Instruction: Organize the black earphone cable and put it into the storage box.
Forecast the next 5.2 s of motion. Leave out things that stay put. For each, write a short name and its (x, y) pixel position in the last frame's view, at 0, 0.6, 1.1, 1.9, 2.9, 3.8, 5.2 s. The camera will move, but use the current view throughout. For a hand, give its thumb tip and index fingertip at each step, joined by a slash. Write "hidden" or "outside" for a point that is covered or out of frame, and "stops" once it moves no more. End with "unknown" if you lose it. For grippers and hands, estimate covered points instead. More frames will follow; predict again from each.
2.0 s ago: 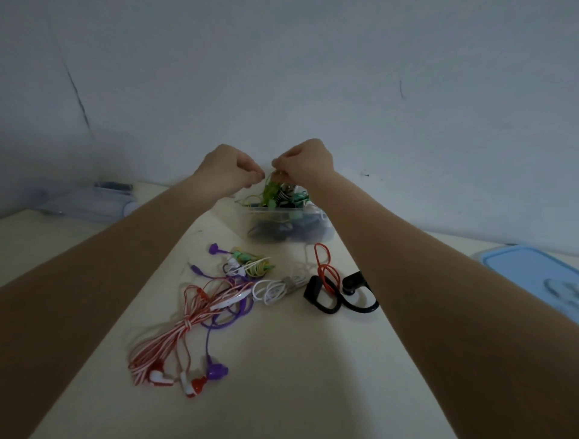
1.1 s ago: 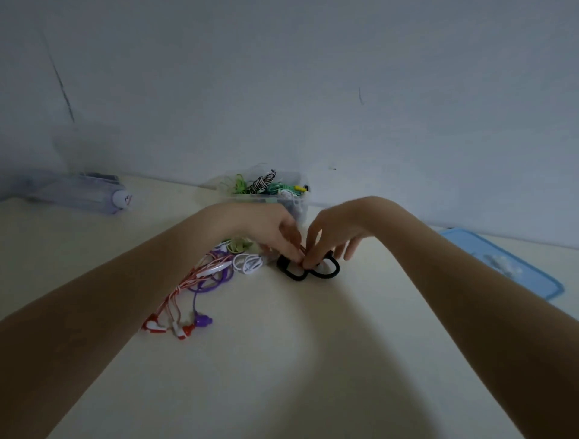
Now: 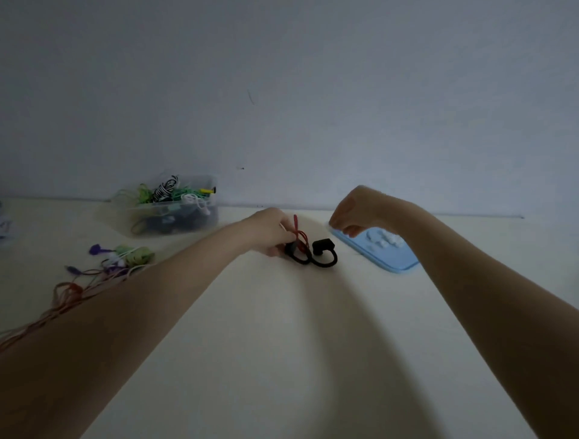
black ear-hook earphones with red cable: (309, 249) (311, 243) (309, 240) (290, 233) (297, 232) (295, 225) (299, 222)
left hand: (293, 236)/(296, 238) (297, 239)/(298, 228) (307, 229)/(310, 222) (297, 230)/(303, 206) (298, 232)/(299, 210) (298, 225)/(292, 216) (297, 224)/(291, 216)
right hand: (333, 228)/(331, 226) (383, 248)/(382, 234) (334, 207)/(333, 207) (304, 219)/(302, 224) (308, 215)/(305, 215) (306, 222)/(304, 221) (309, 218)/(302, 217)

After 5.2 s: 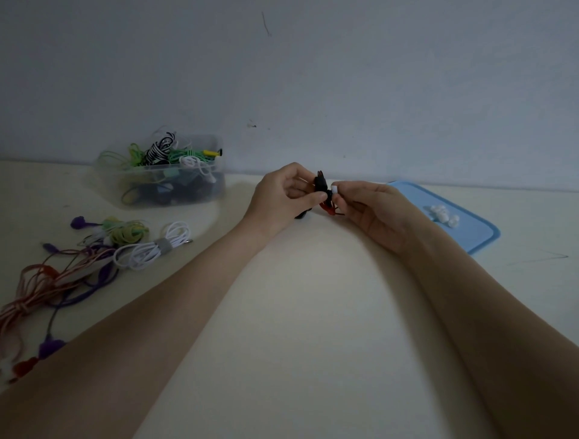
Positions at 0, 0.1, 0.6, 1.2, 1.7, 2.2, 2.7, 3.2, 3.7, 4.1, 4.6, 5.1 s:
black ear-hook earphones with red cable: (323, 194) (325, 194) (323, 192) (323, 192) (322, 195) (328, 196) (343, 204) (339, 208) (321, 210) (309, 202) (306, 192) (307, 202)
small white ear tip: (335, 189) (335, 189) (332, 191) (333, 189) (330, 191) (332, 189) (349, 197) (345, 200) (327, 216) (321, 203) (322, 205) (317, 206)
left hand: (323, 196)/(318, 187) (324, 198)/(320, 187) (325, 199)/(320, 188) (326, 194)/(319, 184) (326, 192)/(320, 184) (328, 190)/(319, 181) (344, 199)/(338, 189) (327, 185)/(332, 187) (307, 213)/(309, 203) (295, 188)/(302, 181) (292, 176)/(293, 154) (291, 177)/(294, 175)
right hand: (339, 189)/(331, 188) (338, 190)/(334, 188) (337, 192)/(333, 190) (339, 189)/(328, 190) (336, 187)/(327, 192) (349, 179)/(341, 186) (446, 212)/(441, 204) (461, 191)/(442, 183) (333, 188)/(333, 189) (321, 197)/(319, 192) (323, 194)/(322, 188) (317, 200)/(316, 195)

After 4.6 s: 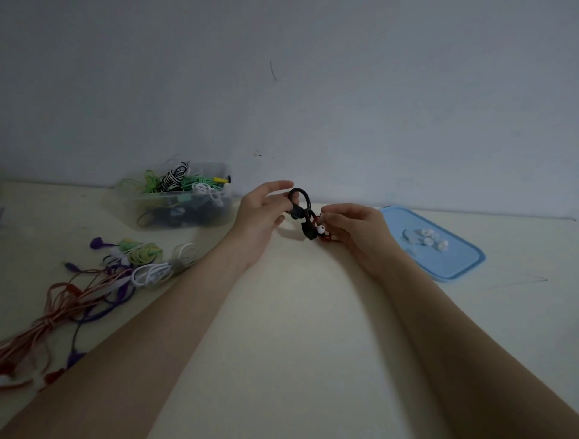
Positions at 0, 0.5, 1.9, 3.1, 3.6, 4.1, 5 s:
black ear-hook earphones with red cable: (307, 217) (308, 226) (312, 231) (310, 225) stops
small white ear tip: hidden hidden (323, 214) (316, 209) (313, 210) stops
left hand: (294, 202)/(295, 183) (293, 204)/(296, 202) (314, 204)/(302, 208) (302, 213)/(306, 200) (307, 210)/(308, 198) (305, 213)/(307, 202) (299, 211)/(304, 199)

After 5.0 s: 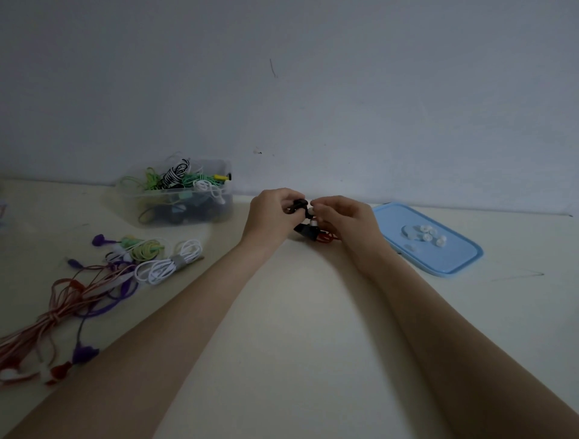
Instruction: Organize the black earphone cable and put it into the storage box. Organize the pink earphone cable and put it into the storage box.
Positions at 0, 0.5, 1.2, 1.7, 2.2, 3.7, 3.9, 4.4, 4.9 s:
black ear-hook earphones with red cable: (308, 224) (311, 224) (303, 227) (294, 231) (189, 114) (137, 183) stops
pink red-and-white striped earphones: (52, 317) (52, 317) (52, 317) (52, 317) (52, 317) (52, 317) (44, 329) (198, 256) (277, 230)
purple earphones: (108, 295) (108, 295) (108, 295) (108, 295) (108, 295) (108, 295) (98, 303) (206, 267) (298, 230)
white and green coiled cables: (159, 262) (159, 262) (159, 262) (159, 262) (159, 262) (162, 249) (161, 250) (267, 208) (329, 216)
small white ear tip: (313, 223) (317, 225) (304, 229) (296, 231) (198, 120) hidden hidden hidden hidden
small white ear tip: (310, 206) (316, 208) (305, 214) (294, 221) (183, 110) hidden hidden hidden (132, 175)
left hand: (299, 207)/(304, 195) (302, 205)/(309, 192) (297, 212)/(305, 199) (290, 211)/(292, 214) (182, 93)/(187, 88) (140, 229)/(119, 198) (108, 305)/(109, 279) (231, 233)/(236, 220) (300, 213)/(292, 180)
right hand: (315, 208)/(311, 207) (320, 201)/(314, 208) (308, 207)/(306, 216) (286, 245)/(297, 236) (182, 131)/(194, 110) (150, 258)/(141, 230) (146, 265)/(143, 239) (251, 224)/(257, 207) (334, 218)/(329, 199)

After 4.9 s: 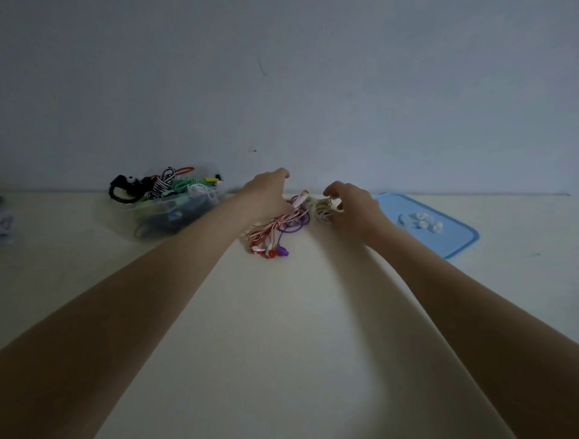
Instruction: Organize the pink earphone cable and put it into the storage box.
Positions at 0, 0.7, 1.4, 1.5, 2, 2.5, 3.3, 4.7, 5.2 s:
pink red-and-white striped earphones: (274, 225) (276, 162) (332, 239) (330, 243) (334, 248) (330, 245) (324, 245) stops
left hand: (296, 208)/(287, 176) (278, 153)/(291, 159) (328, 221)/(325, 226) (327, 220)/(316, 219) (343, 255)/(349, 239) (342, 232)/(345, 219) (336, 217)/(336, 201) (338, 220)/(340, 212) (339, 220)/(340, 212)
right hand: (330, 211)/(324, 193) (316, 187)/(308, 162) (397, 202)/(380, 208) (411, 201)/(397, 206) (409, 231)/(414, 221) (358, 220)/(358, 219) (341, 216)/(339, 214) (348, 218)/(341, 216) (348, 219)/(342, 216)

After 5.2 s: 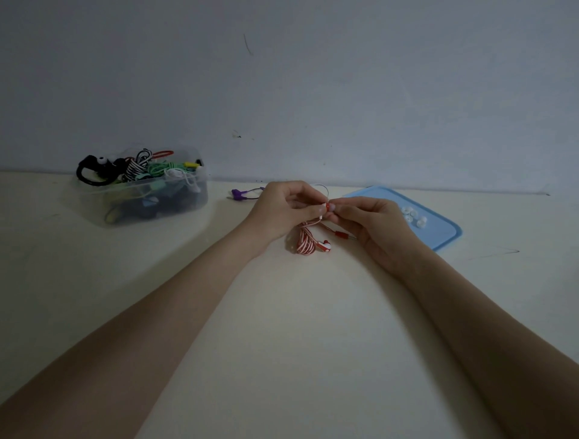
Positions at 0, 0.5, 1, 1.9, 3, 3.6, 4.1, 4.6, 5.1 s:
small white ear tip: (331, 207) (328, 207) (328, 209) hidden (326, 205) (326, 206) (318, 205) hidden hidden
left hand: (324, 212)/(326, 202) (322, 211)/(324, 203) (319, 212)/(326, 202) (327, 220)/(337, 211) (323, 211)/(328, 192) (321, 210)/(326, 195) (327, 215)/(321, 203) (320, 205)/(327, 192) (323, 212)/(322, 198)
right hand: (334, 210)/(327, 207) (332, 212)/(325, 208) (333, 213)/(329, 209) (382, 215)/(392, 207) (331, 208)/(330, 204) (336, 209)/(335, 212) (329, 234)/(326, 228) (330, 218)/(330, 212) (333, 207)/(338, 199)

